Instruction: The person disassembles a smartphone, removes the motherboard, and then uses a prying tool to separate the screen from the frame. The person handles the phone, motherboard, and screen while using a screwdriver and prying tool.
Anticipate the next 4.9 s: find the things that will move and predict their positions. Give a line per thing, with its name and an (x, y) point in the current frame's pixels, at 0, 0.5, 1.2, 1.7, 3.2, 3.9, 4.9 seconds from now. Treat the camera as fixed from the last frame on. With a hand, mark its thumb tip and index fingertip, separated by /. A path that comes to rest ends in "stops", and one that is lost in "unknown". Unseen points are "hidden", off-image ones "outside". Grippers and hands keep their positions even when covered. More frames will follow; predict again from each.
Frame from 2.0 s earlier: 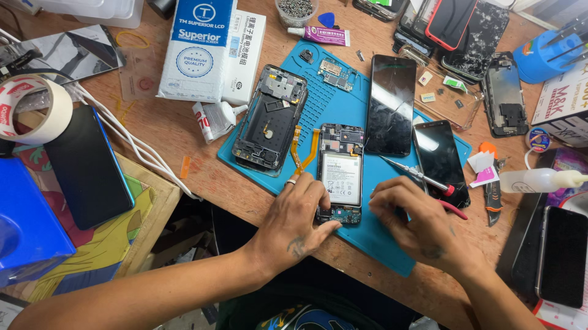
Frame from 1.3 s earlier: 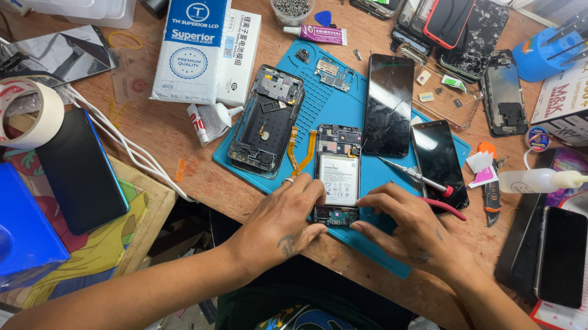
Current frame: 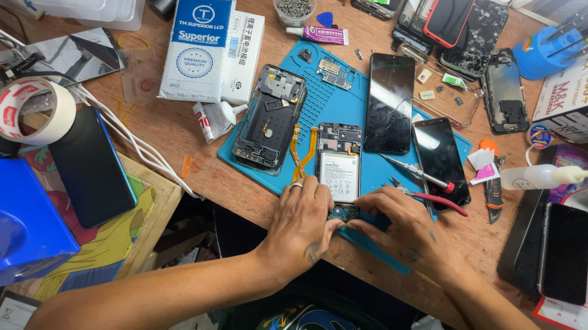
opened smartphone with white battery: (339, 173) (346, 173) (346, 174) (345, 184) (345, 184) (345, 184) (339, 180)
red-handled cutting pliers: (424, 199) (424, 199) (426, 207) (396, 252) hidden hidden hidden
left hand: (342, 223)/(327, 208) (345, 219)/(332, 208) (347, 222)/(332, 210) (386, 253)/(376, 245) outside outside (332, 227)/(327, 199)
right hand: (355, 228)/(359, 204) (374, 234)/(375, 204) (402, 236)/(422, 206) (380, 249)/(401, 260) (391, 213)/(399, 202) (388, 230)/(398, 216) (460, 199)/(472, 187)

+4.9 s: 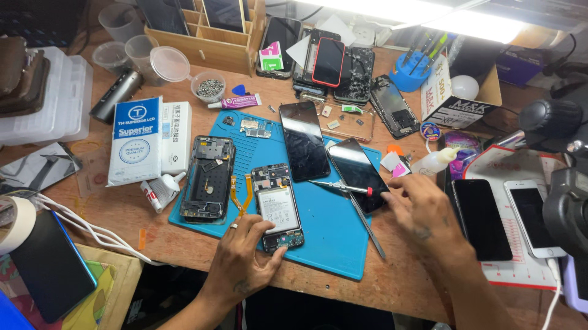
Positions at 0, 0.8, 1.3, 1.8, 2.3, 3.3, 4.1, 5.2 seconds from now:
metal tweezers: (367, 226) (365, 207) (363, 244) (342, 244) (350, 245) (346, 246) (345, 246) (324, 236)
left hand: (282, 251)/(270, 227) (283, 246)/(267, 238) (285, 243)/(272, 232) (277, 248)/(284, 235) (296, 323)/(303, 313) (287, 249)/(280, 233) (285, 247)/(278, 233) (283, 247)/(275, 233)
right hand: (385, 195)/(391, 182) (374, 227)/(383, 220) (366, 260)/(358, 246) (331, 242)/(321, 233) (338, 241)/(331, 235) (330, 245)/(332, 240) (329, 253)/(323, 246) (336, 249)/(315, 234)

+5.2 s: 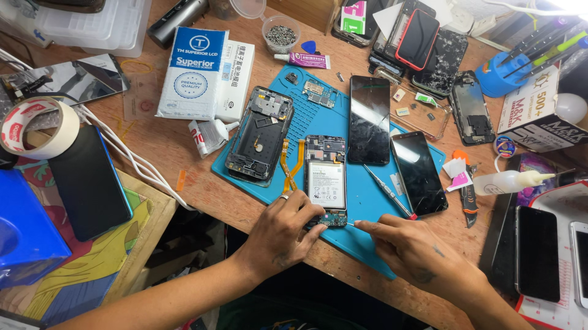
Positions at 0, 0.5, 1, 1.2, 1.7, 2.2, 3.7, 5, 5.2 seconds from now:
metal tweezers: (372, 232) (369, 230) (367, 228) (366, 228) (365, 226) (363, 221) (361, 215) stops
right hand: (375, 245)/(353, 225) (374, 243)/(352, 219) (375, 239)/(353, 224) (373, 241)/(353, 224) (385, 246)/(355, 218) (379, 235)/(355, 214) (384, 223)/(354, 211) stops

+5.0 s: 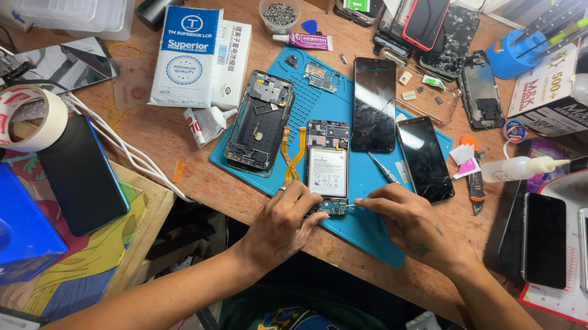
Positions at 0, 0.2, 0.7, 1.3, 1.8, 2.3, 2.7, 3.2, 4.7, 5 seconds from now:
small blue-green circuit board: (332, 207) (332, 207) (332, 207) (332, 207) (332, 207) (332, 207) (332, 207) (332, 207) (321, 226) (322, 230)
right hand: (386, 217)/(356, 202) (384, 216)/(358, 203) (379, 216)/(358, 204) (375, 217)/(355, 206) (371, 217)/(353, 206) (376, 218)/(358, 204) (375, 225)/(359, 210) (372, 227)/(358, 210) (369, 223)/(356, 210) (372, 219)/(359, 204)

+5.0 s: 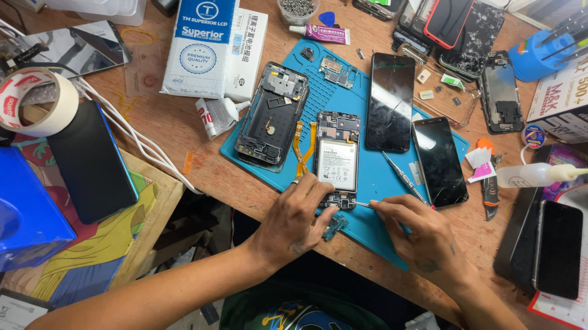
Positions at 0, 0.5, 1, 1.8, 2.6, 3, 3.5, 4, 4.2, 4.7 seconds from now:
small blue-green circuit board: (334, 226) (334, 225) (342, 226) (347, 226) (351, 218) (351, 220) (354, 224) (299, 139) (279, 127) (332, 95)
metal tweezers: (372, 206) (398, 202) (407, 203) stops
left hand: (333, 211)/(330, 194) (332, 243)/(316, 230) (330, 237)/(324, 235) (343, 229)/(336, 222) (344, 232)/(345, 210) (338, 218)/(337, 215) (340, 223)/(343, 203) (284, 135)/(289, 129) (268, 112)/(271, 110) (320, 82)/(319, 80)
right hand: (385, 218)/(373, 202) (391, 207)/(392, 191) (351, 233)/(357, 212) (362, 237)/(361, 217) (362, 233)/(359, 208) (367, 229)/(360, 223) (377, 220)/(368, 226) (362, 225)/(357, 214) (358, 228)/(354, 216) (354, 229)/(349, 215)

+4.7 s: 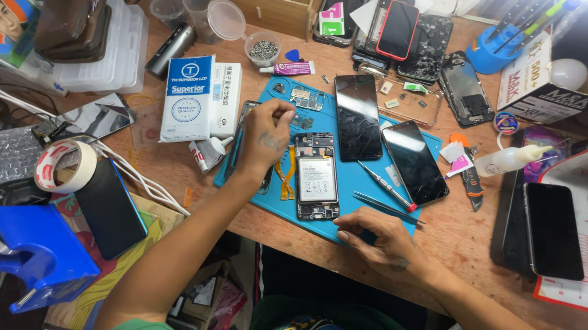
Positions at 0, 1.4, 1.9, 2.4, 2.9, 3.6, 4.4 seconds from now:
opened smartphone with white battery: (316, 176) (323, 176) (323, 176) (326, 174) (328, 178) (327, 191) (329, 193)
left hand: (290, 112)/(291, 110) (330, 224)/(321, 201) (321, 225)/(316, 199) (322, 217)/(311, 184) (319, 212)/(304, 181) (314, 217)/(308, 196) (309, 212)/(298, 181)
right hand: (340, 237)/(335, 225) (350, 211)/(351, 200) (352, 214)/(353, 195) (346, 222)/(355, 190) (350, 231)/(358, 199) (355, 229)/(356, 213) (353, 231)/(356, 208)

